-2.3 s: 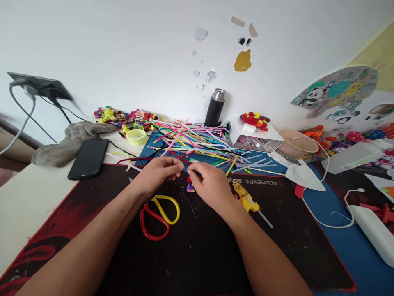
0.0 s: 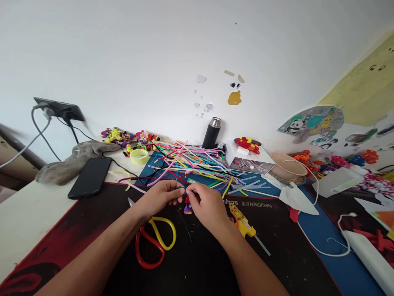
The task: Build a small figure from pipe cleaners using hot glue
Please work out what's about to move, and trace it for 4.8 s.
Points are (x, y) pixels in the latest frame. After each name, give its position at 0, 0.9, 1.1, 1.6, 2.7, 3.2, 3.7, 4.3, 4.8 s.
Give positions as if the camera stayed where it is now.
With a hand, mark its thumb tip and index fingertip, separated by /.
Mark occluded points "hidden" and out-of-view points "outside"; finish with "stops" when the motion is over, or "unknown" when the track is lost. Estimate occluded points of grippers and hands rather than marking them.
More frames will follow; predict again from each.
left hand: (190, 190)/(184, 197) (183, 175)/(181, 187) (184, 178)/(180, 189) (186, 184)/(180, 191) (182, 174)/(182, 185) (182, 173)/(182, 183) (182, 173)/(180, 186) (183, 174)/(181, 188) (184, 177)/(181, 189)

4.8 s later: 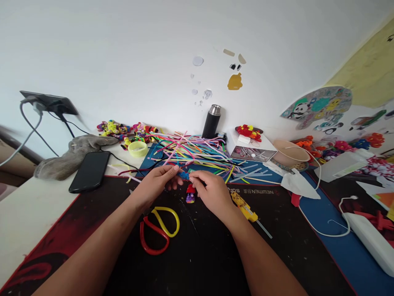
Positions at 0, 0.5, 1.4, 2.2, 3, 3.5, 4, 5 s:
left hand: (184, 167)/(182, 180) (190, 177)/(184, 180) stops

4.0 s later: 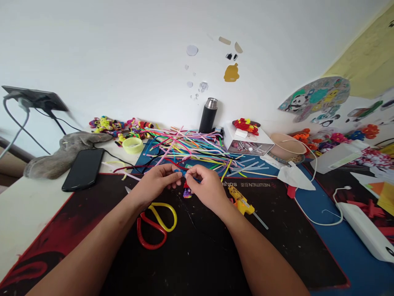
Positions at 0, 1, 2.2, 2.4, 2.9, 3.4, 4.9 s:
left hand: (188, 175)/(181, 180) (186, 174)/(182, 176) (181, 161)/(181, 173) (182, 163)/(181, 175) (182, 164)/(181, 179) (186, 172)/(180, 176) (188, 175)/(181, 182)

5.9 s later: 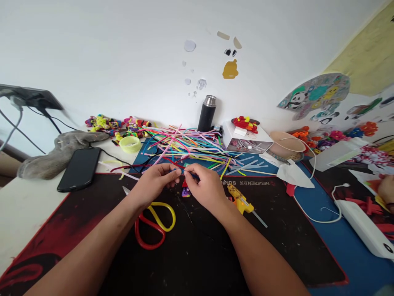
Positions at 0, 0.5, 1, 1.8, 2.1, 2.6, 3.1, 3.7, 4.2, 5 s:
left hand: (186, 172)/(179, 179) (190, 171)/(183, 176) (188, 168)/(182, 175) (179, 163)/(178, 174) (179, 163)/(179, 174) (187, 171)/(180, 177) (186, 169)/(179, 175) (185, 172)/(179, 178) (184, 171)/(179, 177) (177, 160)/(177, 174)

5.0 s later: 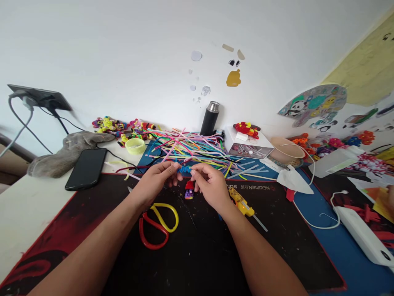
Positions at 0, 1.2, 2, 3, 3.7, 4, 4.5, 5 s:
left hand: (182, 163)/(181, 176) (181, 162)/(182, 175) (183, 165)/(183, 177) (192, 173)/(185, 180) (187, 169)/(180, 169) (187, 169)/(181, 169) (188, 173)/(184, 172) (186, 173)/(184, 172)

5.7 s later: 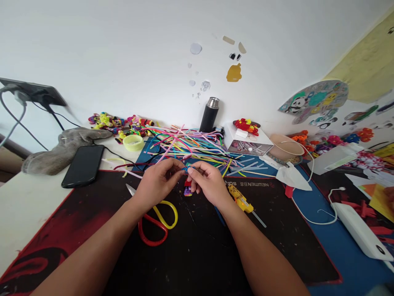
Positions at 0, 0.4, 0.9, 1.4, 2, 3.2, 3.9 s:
left hand: (183, 171)/(183, 169) (184, 172)/(184, 170) (183, 172)/(183, 170) (183, 172)/(183, 173) (185, 173)/(184, 168) (189, 175)/(187, 168) (183, 165)/(177, 163)

